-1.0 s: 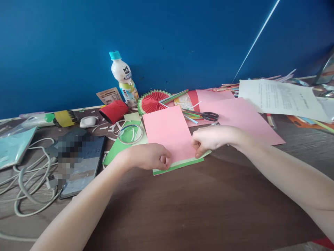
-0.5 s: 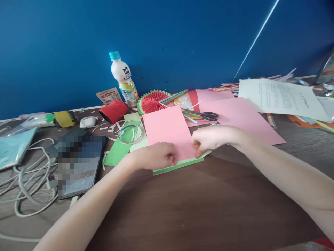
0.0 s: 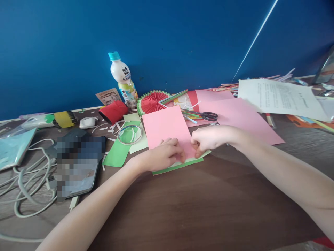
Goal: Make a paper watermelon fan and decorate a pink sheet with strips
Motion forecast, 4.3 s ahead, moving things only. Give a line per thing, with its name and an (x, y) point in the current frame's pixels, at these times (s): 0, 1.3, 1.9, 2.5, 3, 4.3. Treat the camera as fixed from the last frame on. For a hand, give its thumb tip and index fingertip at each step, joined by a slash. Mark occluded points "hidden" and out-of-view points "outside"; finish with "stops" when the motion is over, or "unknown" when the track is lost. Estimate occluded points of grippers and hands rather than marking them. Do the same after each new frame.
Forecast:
pink paper sheet: (168, 132) (168, 132) (167, 131) (165, 123) (162, 126) (161, 126)
light green paper strip: (183, 162) (188, 161) (200, 154) (177, 125) (167, 113) (164, 113)
left hand: (175, 158)/(183, 165) (185, 160)/(200, 159) (188, 160)/(197, 157) (174, 130)/(175, 133) (165, 119)/(165, 124) (161, 118)/(162, 124)
right hand: (197, 157)/(204, 152) (204, 154)/(208, 155) (203, 119)/(204, 121) (216, 119)/(211, 119) unknown

